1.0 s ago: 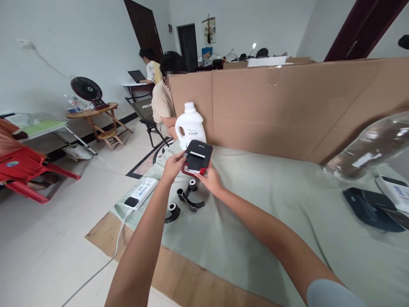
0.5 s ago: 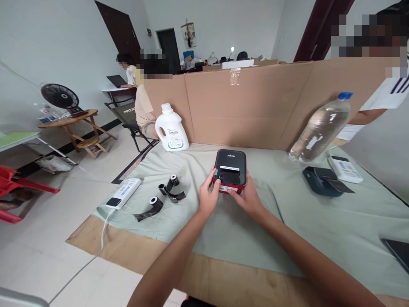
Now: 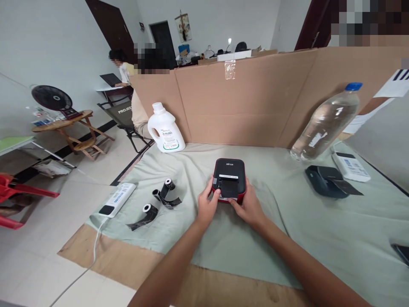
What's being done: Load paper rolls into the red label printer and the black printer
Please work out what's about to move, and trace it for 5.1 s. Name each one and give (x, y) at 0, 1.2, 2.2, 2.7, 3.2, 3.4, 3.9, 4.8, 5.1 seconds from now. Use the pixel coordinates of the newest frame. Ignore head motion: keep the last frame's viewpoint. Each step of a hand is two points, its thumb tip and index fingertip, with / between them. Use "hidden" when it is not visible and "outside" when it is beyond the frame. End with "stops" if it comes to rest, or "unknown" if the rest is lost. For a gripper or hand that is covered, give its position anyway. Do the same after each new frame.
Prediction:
red label printer with black lid: (229, 180) (229, 181) (233, 170) (233, 175) (232, 176) stops
black paper roll with white core: (150, 211) (150, 211) (150, 211) (150, 211) (148, 213) (147, 214) (200, 177) (211, 181) (223, 174)
black paper roll with white core: hidden (228, 176) (165, 165) (132, 195) (138, 201) stops
left hand: (217, 189)/(213, 176) (214, 189)/(219, 183) (222, 191)/(224, 184) (218, 186)/(223, 180) stops
right hand: (229, 197)/(241, 175) (233, 173)/(228, 174) (156, 164)/(162, 162) (125, 199)/(130, 194) (137, 212)/(144, 207) (147, 213)/(145, 208) (201, 174)/(201, 177) (212, 187)/(209, 180) (229, 176)/(220, 170)

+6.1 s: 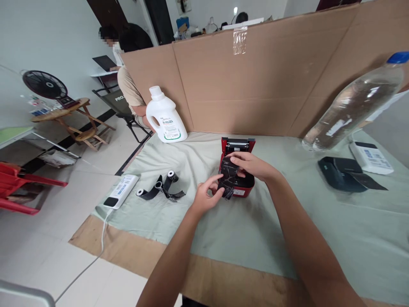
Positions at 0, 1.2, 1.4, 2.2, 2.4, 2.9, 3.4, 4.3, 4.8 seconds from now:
red label printer with black lid: (238, 171) (238, 171) (238, 171) (235, 172) (235, 172) (236, 172) (236, 172) (190, 142) (170, 147)
left hand: (223, 189)/(223, 176) (226, 191)/(230, 183) (225, 189)/(229, 183) (224, 189)/(229, 182) (226, 186)/(221, 169) (226, 187)/(229, 180) (227, 186)/(223, 170) (180, 152)/(180, 137) (161, 151)/(163, 143)
right hand: (228, 159)/(226, 161) (235, 164)/(234, 166) (243, 156)/(246, 163) (250, 169)/(245, 161) (248, 170)/(243, 156) stops

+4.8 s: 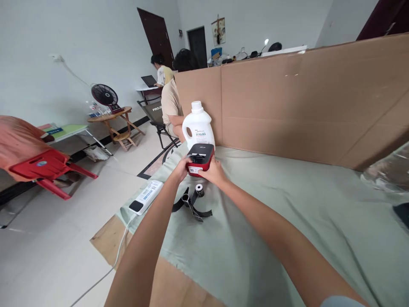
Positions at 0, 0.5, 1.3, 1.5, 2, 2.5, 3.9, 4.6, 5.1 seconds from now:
small black printer: (403, 213) (403, 213) outside (334, 204) (273, 204) (277, 208) (279, 207) (277, 203) (278, 203)
left hand: (191, 162)/(193, 155) (188, 161)/(188, 155) (285, 279)/(288, 250) (289, 286)/(291, 252) (278, 271)/(281, 242) (275, 263)/(279, 241) (272, 266)/(277, 247) stops

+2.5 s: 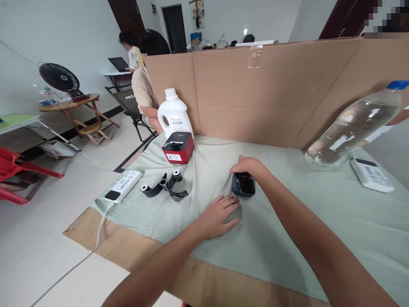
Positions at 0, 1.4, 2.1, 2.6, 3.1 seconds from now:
right hand: (233, 173)/(239, 163) (239, 173)/(250, 158) (255, 151)/(252, 155) (246, 176)/(246, 174) (247, 173)/(244, 171)

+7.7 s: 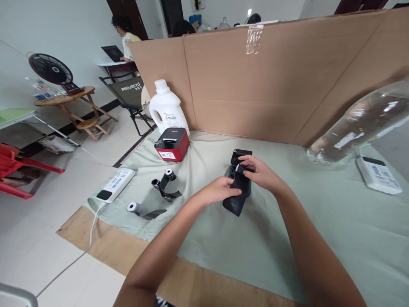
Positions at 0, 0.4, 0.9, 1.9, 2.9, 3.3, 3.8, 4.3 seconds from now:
red label printer with black lid: (172, 145) (172, 145) (172, 145) (172, 145) (172, 145) (172, 145) (171, 145) (191, 147)
small black printer: (240, 175) (240, 175) (240, 175) (238, 182) (343, 190) stops
left hand: (244, 192)/(240, 196) (244, 192)/(239, 195) (245, 192)/(236, 198) (243, 211)/(228, 218) (280, 295)/(292, 264) (223, 219)/(231, 215) (160, 141)/(160, 145) (176, 143)/(178, 151)
right hand: (244, 174)/(237, 161) (241, 171)/(231, 164) (242, 171)/(234, 169) (240, 174)/(240, 168) (328, 183)/(348, 172) (324, 180)/(346, 166) (174, 159)/(182, 143) (184, 161)/(195, 143)

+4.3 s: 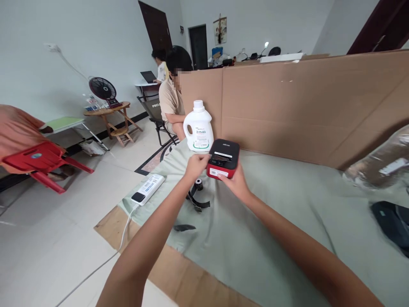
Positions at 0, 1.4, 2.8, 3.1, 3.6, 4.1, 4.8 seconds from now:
red label printer with black lid: (223, 159) (281, 207) (280, 204) (278, 210) (275, 195) (276, 194) (281, 206)
black paper roll with white core: hidden hidden (277, 190) (243, 162) (203, 171) stops
black paper roll with white core: (199, 184) (199, 184) (199, 184) (199, 184) (199, 184) (201, 186) (285, 197)
left hand: (210, 155)/(210, 162) (258, 201)/(261, 201) (257, 204)/(257, 204) (254, 202)/(257, 204) (254, 200)/(260, 202) (256, 202)/(259, 202) (265, 219)/(260, 200)
right hand: (217, 172)/(227, 156) (277, 230)/(286, 205) (282, 191)/(272, 187) (239, 157)/(238, 153) (194, 167)/(196, 164) (203, 186)/(201, 182) (296, 201)/(287, 192)

